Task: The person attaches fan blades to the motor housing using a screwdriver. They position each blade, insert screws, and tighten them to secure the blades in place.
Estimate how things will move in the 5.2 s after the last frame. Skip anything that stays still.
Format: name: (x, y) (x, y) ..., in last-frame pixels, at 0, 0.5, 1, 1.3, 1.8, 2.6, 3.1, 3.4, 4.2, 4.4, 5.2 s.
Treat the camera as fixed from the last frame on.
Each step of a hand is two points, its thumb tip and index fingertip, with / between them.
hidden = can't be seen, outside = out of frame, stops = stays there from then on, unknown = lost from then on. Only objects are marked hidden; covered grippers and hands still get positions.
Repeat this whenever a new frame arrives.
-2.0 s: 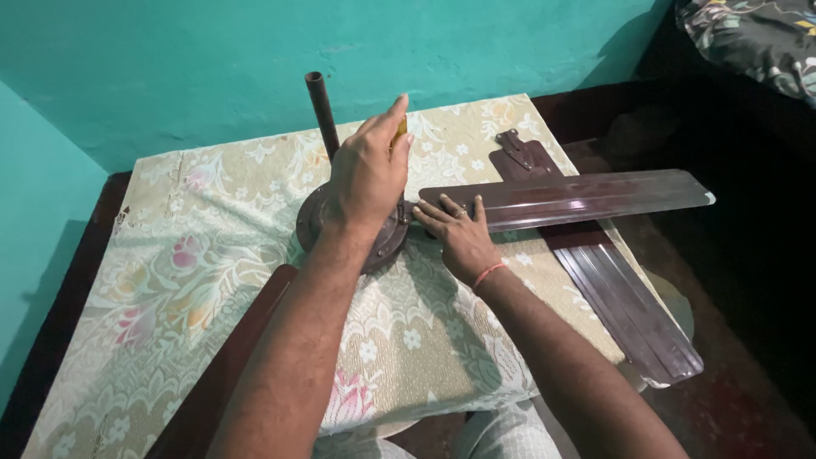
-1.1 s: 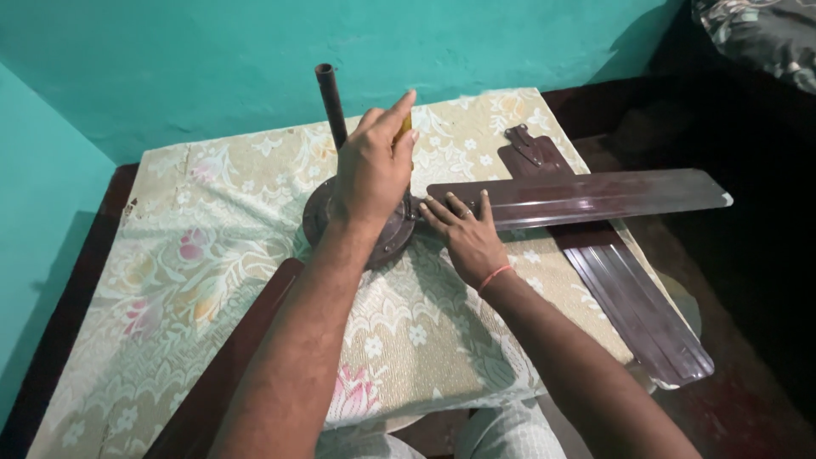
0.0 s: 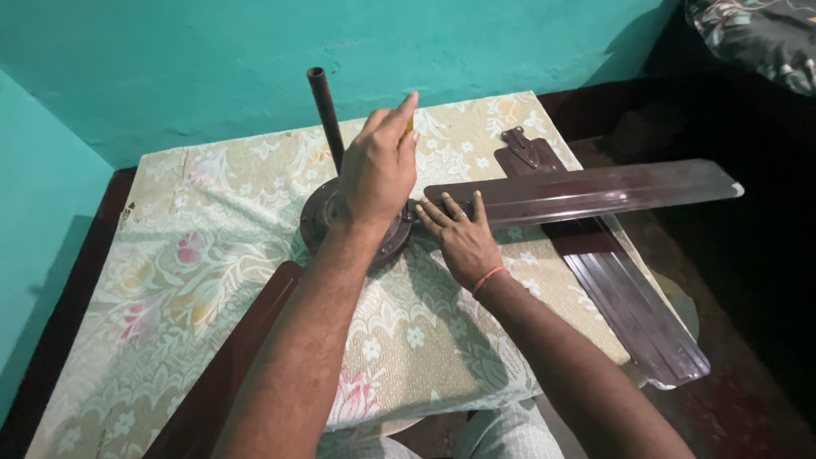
right hand: (455, 233)/(418, 204) (451, 231)/(418, 204) (453, 233)/(418, 204) (456, 235)/(418, 205) (453, 233)/(418, 204) (474, 231)/(441, 193) (475, 228)/(441, 197) (477, 228)/(441, 197) (478, 240)/(445, 196) (451, 230)/(444, 192) (470, 229)/(431, 197)

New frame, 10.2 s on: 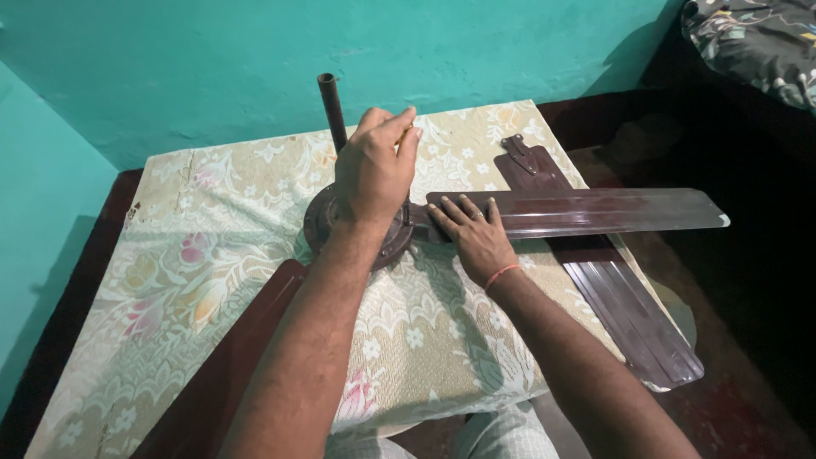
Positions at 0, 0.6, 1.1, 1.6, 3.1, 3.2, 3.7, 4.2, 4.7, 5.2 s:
yellow-handled screwdriver: (404, 148) (407, 169) (406, 170) (405, 157) (403, 151) (403, 152) (404, 148) (403, 147) (406, 157) (403, 147)

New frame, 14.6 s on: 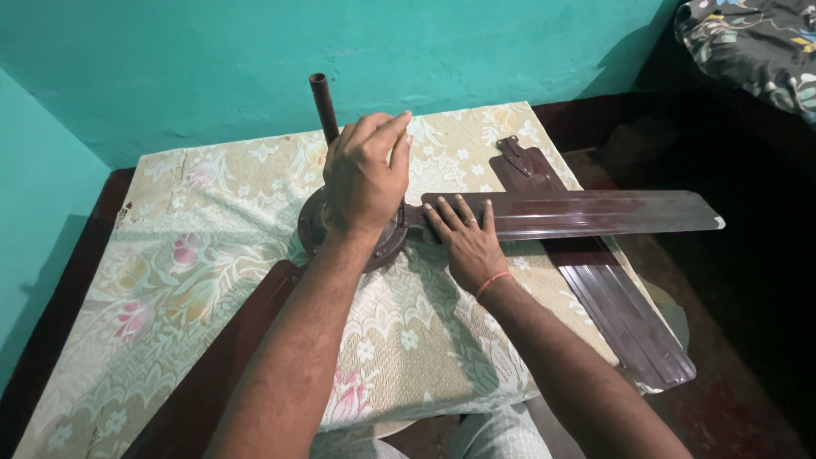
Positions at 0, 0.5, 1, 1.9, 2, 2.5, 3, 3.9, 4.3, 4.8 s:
yellow-handled screwdriver: (400, 148) (400, 145) (401, 148) (401, 146) (401, 153) (402, 166) stops
left hand: (407, 136)/(405, 115) (404, 133)/(400, 108) (411, 141)/(403, 116) (411, 136)/(403, 113) (410, 136)/(404, 113) (402, 133)/(394, 109) (403, 146)/(386, 102) (343, 143)/(328, 120) (345, 140)/(332, 125) (344, 140)/(333, 125)
right hand: (464, 247)/(427, 204) (463, 247)/(428, 204) (465, 245)/(428, 203) (461, 251)/(426, 206) (463, 244)/(427, 204) (410, 143)/(406, 115) (399, 136)/(400, 108) (397, 137)/(405, 117) (389, 140)/(398, 121) (390, 140)/(399, 121)

